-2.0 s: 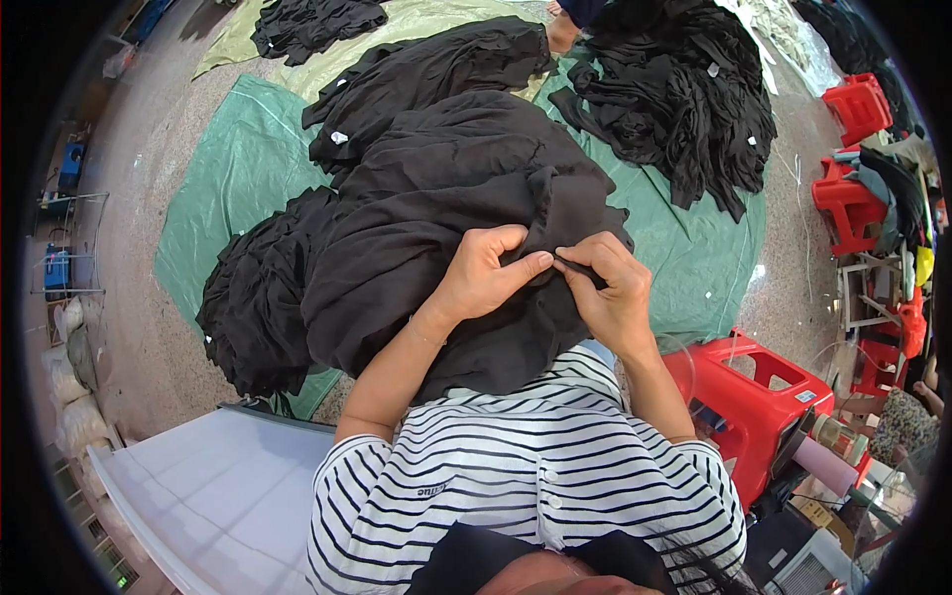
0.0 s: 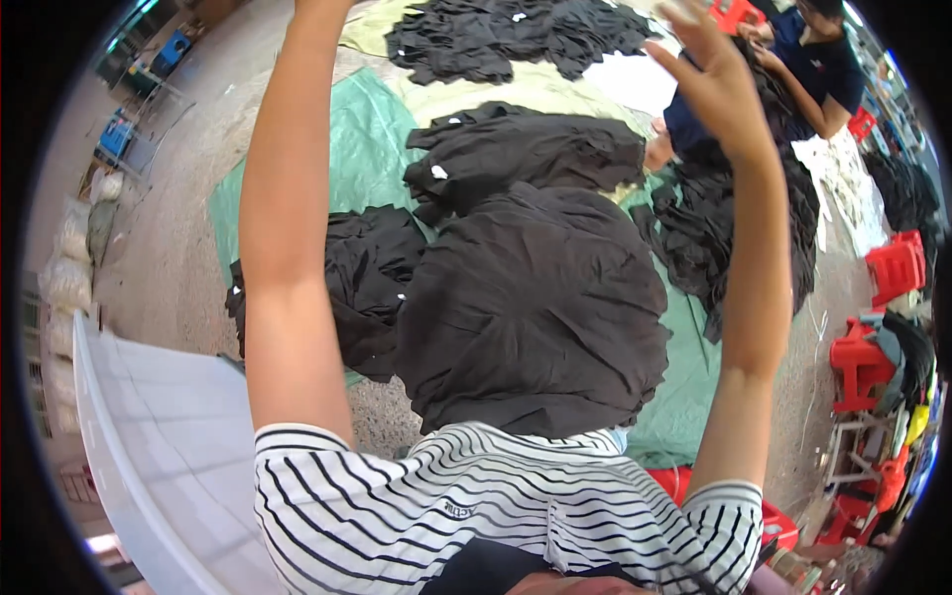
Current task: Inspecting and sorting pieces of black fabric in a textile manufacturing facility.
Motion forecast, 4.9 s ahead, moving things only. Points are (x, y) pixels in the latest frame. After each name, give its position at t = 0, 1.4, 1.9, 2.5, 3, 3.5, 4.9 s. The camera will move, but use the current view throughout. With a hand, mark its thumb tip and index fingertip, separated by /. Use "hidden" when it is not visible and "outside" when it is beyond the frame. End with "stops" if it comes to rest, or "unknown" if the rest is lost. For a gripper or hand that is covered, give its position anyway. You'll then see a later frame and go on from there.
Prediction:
black buttoned shirt: (528, 320) (536, 313) (555, 310) (552, 329) (547, 338) (545, 313) (551, 295)
left hand: outside (405, 208)/(399, 195) (599, 247)/(599, 256) (601, 285)/(600, 286) (601, 299)/(593, 297) (595, 311)/(595, 300) (625, 303)/(624, 297)
right hand: (650, 44)/(668, 1) (647, 287)/(646, 267) (655, 238)/(667, 221) (614, 314)/(620, 295) (609, 316)/(615, 299) (612, 313)/(616, 301) (606, 333)/(611, 320)

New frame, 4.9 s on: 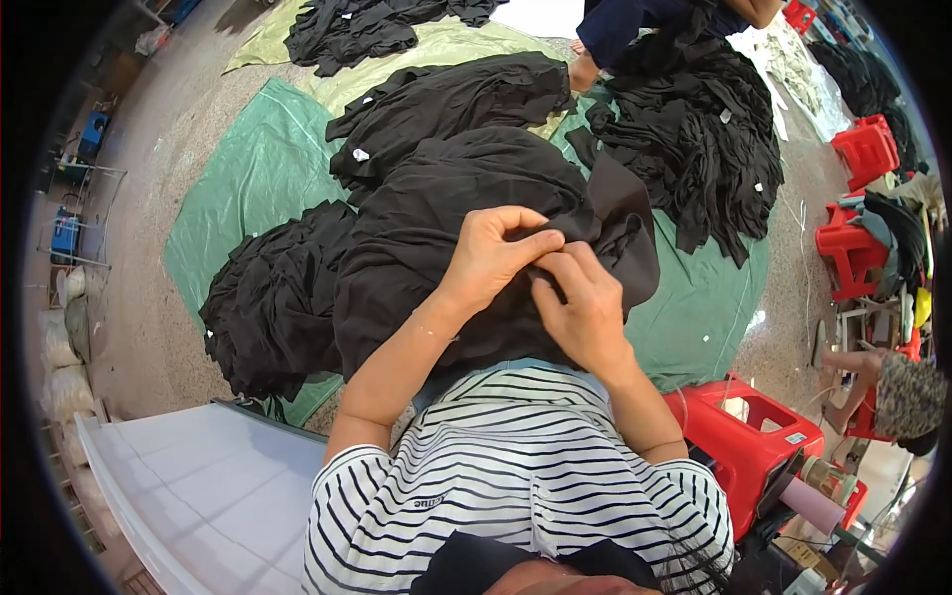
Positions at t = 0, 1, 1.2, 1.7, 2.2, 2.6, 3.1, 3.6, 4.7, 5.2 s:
black buttoned shirt: (476, 253) (467, 259) (467, 261) (460, 264) (474, 278) (466, 256) (450, 272) (443, 246) (441, 265) (464, 280)
left hand: (556, 239)/(555, 233) (545, 261)/(540, 264) (543, 273)/(541, 271) (539, 269)/(539, 269) (571, 258)/(552, 286) (586, 248)/(586, 252) (573, 214)/(571, 217) (544, 190)/(544, 192) (524, 212)/(520, 212) (527, 237)/(525, 243)
right hand: (544, 277)/(543, 262) (557, 275)/(560, 262) (560, 275)/(562, 261) (557, 258)/(550, 266) (549, 311)/(556, 298) (578, 279)/(595, 272) (580, 261)/(584, 243) (560, 212)/(555, 200) (544, 239)/(550, 238) (547, 253)/(543, 233)

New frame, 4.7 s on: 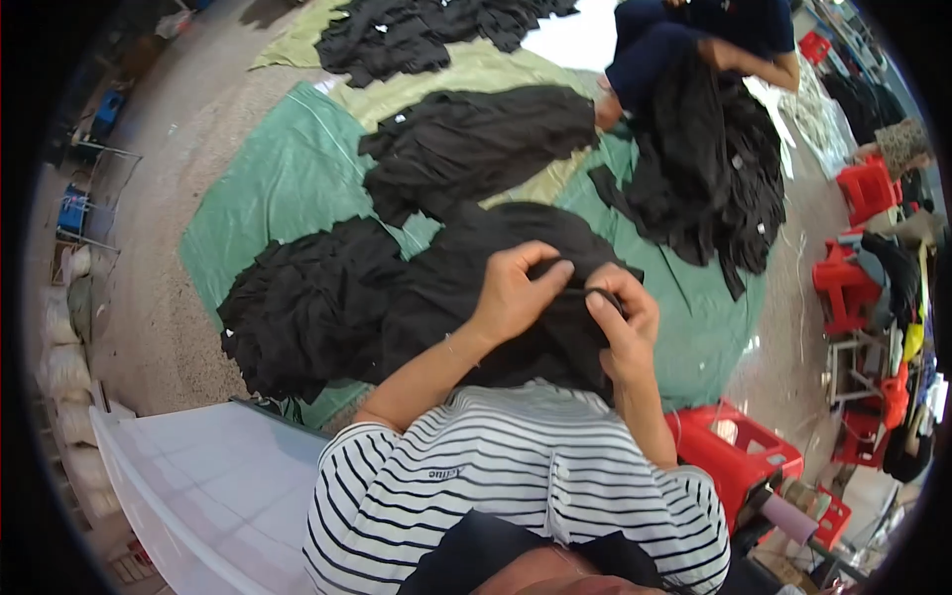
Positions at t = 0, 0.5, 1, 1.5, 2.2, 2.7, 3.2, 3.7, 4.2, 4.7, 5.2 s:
black buttoned shirt: (498, 312) (516, 326) (506, 325) (501, 322) (639, 401) outside hidden hidden hidden hidden hidden
black buttoned shirt: hidden hidden hidden hidden (533, 304) (533, 304) (533, 304) (533, 304) (590, 319) (551, 307) (490, 319)
left hand: (567, 272)/(563, 270) (568, 294)/(565, 298) (561, 313)/(558, 304) (559, 309)/(561, 310) (509, 427)/(529, 367) outside (498, 270)/(494, 266) (550, 321)/(549, 314) (560, 351)/(557, 338) (544, 286)/(544, 288) (575, 283)/(568, 283)
right hand: (586, 303)/(591, 303) (584, 309)/(584, 295) (579, 309)/(580, 296) (570, 297)/(571, 309) (851, 334)/(845, 305) (689, 56)/(694, 21) (623, 320)/(626, 292) (664, 290)/(665, 282) (643, 304)/(644, 294) (624, 226)/(627, 221) (585, 323)/(586, 315)

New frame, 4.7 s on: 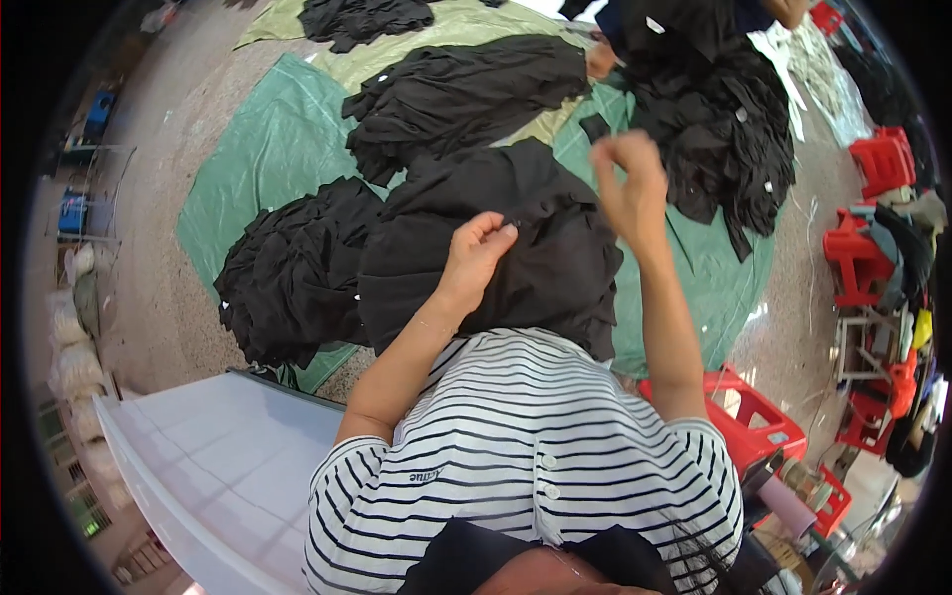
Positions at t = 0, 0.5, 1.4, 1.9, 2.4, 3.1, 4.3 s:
black buttoned shirt: (491, 245) (398, 259) (402, 245) (398, 246) (401, 252) (404, 224) (385, 237)
left hand: (514, 230)/(515, 232) (548, 227)/(542, 227) (540, 249)/(544, 255) (543, 269)/(541, 261) (541, 267)/(539, 261) (547, 239)/(538, 255) (544, 255)/(544, 262)
right hand: (598, 161)/(601, 155) (559, 269)/(560, 260) (548, 255)/(549, 247) (552, 263)/(554, 257) (551, 251)/(548, 255) (514, 293)/(519, 286) (560, 265)/(560, 257)

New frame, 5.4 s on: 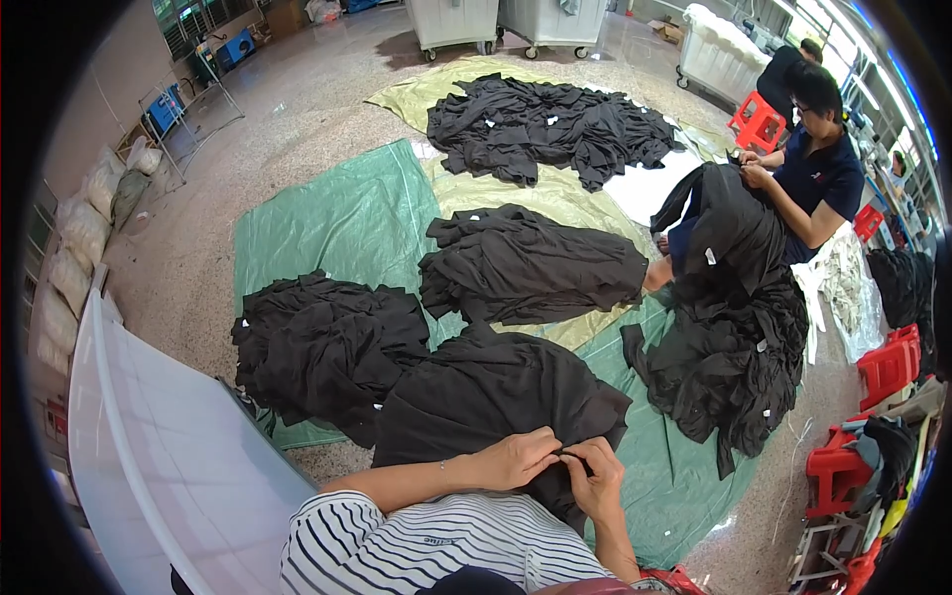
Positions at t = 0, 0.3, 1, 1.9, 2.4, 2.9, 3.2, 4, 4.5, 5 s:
black buttoned shirt: (495, 409) (499, 421) (504, 426) (513, 421) (515, 412) (486, 422) (489, 415) (491, 414) (489, 412) (498, 421)
left hand: (555, 460)/(556, 450) (547, 466)/(550, 461) (545, 460)/(543, 465) (568, 449)/(553, 458) (580, 435)/(572, 437) (585, 402)/(573, 405) (589, 416)/(578, 415) (573, 441)/(566, 444) (563, 456)/(558, 452) (545, 476)/(546, 469)
right hand: (568, 456)/(569, 450) (567, 463)/(568, 461) (557, 459)/(553, 462) (527, 485)/(543, 476) (564, 460)/(576, 458) (570, 456)/(572, 449) (584, 451)/(587, 443) (575, 455)/(582, 450) (563, 464)/(571, 456) (553, 475)/(564, 467)

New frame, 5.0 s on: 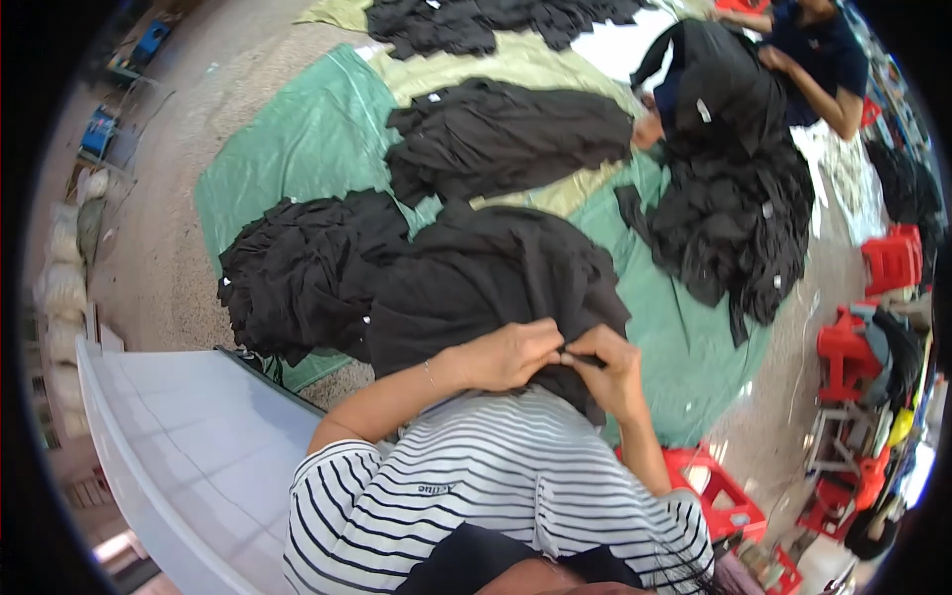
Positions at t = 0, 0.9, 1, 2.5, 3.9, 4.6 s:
black buttoned shirt: (494, 305) (503, 311) (505, 308) (600, 369) hidden hidden
black buttoned shirt: hidden hidden hidden (510, 272) (525, 273) (508, 292)
left hand: (555, 359)/(555, 351) (554, 351)/(556, 354) (556, 352)/(553, 352) (446, 339)/(462, 318) (525, 316)/(518, 293) (515, 297)/(508, 287)
right hand: (565, 357)/(575, 347) (567, 357)/(577, 347) (568, 356)/(577, 346) (801, 289)/(801, 263) (680, 231)/(674, 239) (518, 347)/(525, 339)

